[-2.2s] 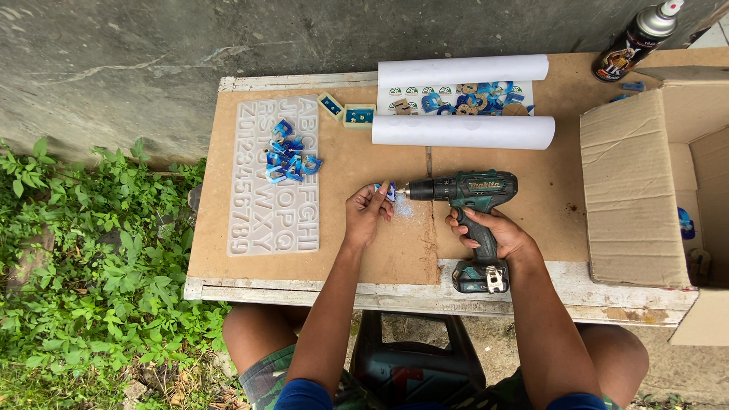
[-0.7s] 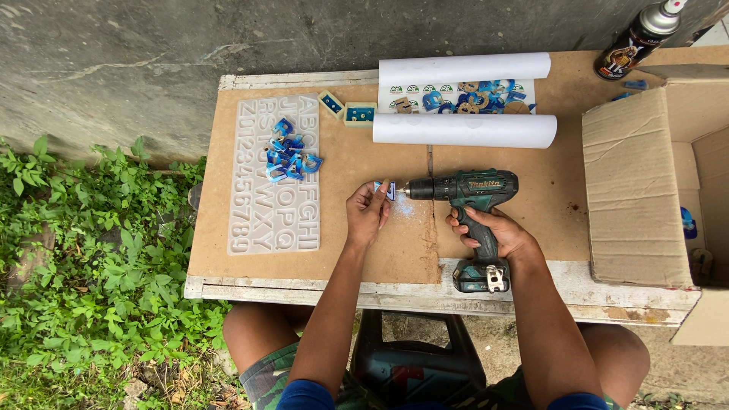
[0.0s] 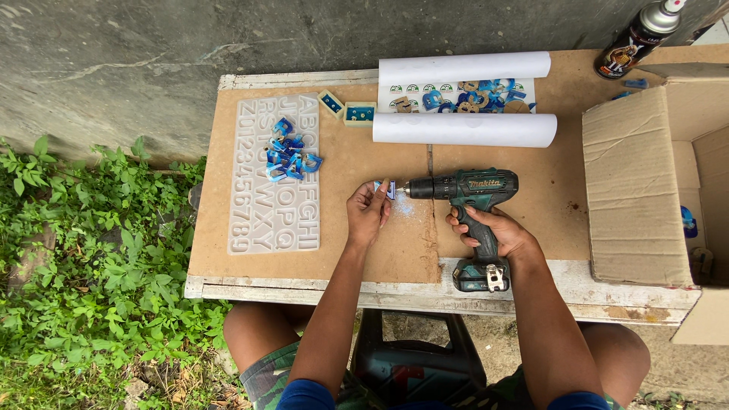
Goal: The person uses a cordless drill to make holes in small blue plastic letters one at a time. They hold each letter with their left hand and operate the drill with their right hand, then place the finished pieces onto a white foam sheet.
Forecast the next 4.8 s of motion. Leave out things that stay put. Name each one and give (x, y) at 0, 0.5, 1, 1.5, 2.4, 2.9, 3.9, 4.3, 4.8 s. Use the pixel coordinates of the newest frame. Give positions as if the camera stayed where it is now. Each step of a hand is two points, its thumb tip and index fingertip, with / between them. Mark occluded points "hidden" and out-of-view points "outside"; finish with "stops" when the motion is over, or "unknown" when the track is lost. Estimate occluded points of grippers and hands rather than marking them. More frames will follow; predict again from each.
small blue plastic letter: (387, 190) (387, 189) (387, 189) (384, 187) (369, 191) (370, 190) (386, 192) (375, 181) (284, 166)
left hand: (384, 183)/(385, 192) (384, 182)/(385, 192) (384, 182)/(388, 189) (378, 181)/(384, 183) (384, 190)/(375, 178) (386, 193)/(376, 177) (382, 187)/(384, 183) (381, 186)/(372, 178) (292, 154)/(280, 162)

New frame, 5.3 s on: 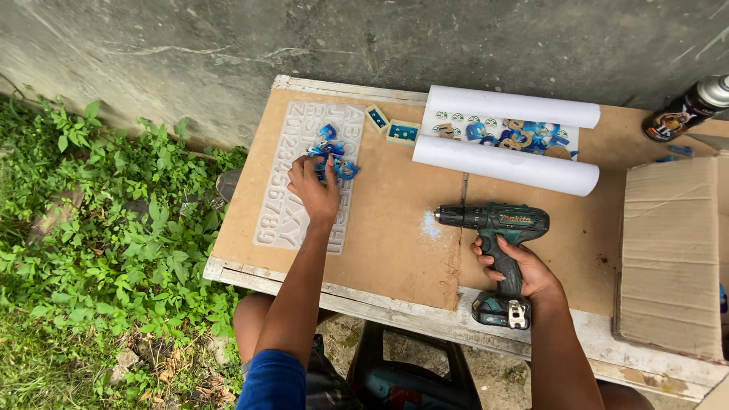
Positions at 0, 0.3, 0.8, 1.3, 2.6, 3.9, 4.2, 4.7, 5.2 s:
small blue plastic letter with brown back: (448, 131) (448, 131) (448, 131) (447, 135) (415, 172) (419, 208) (418, 205) (423, 209) (424, 209)
left hand: (330, 159)/(322, 162) (379, 173)/(378, 176) (431, 160)/(431, 149) (429, 139)/(441, 136) (424, 177)/(422, 166) (414, 201)/(415, 189) (429, 212)/(419, 192) (417, 205)/(423, 192) (421, 206)/(426, 196)

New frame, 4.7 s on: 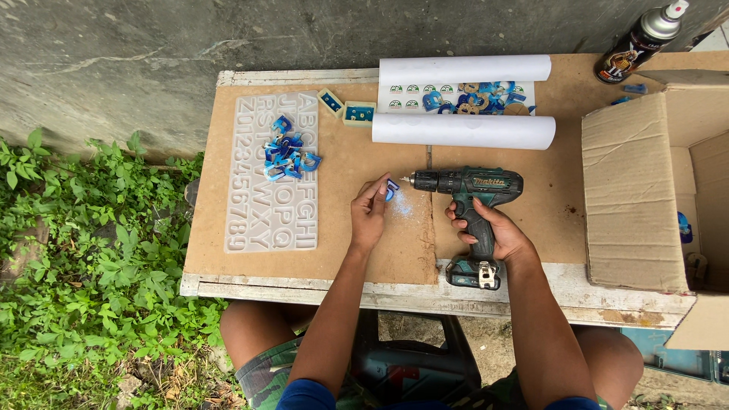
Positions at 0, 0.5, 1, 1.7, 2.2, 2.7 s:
right hand: (473, 200)/(452, 205) (465, 210)/(450, 211) (465, 213)/(451, 211) stops

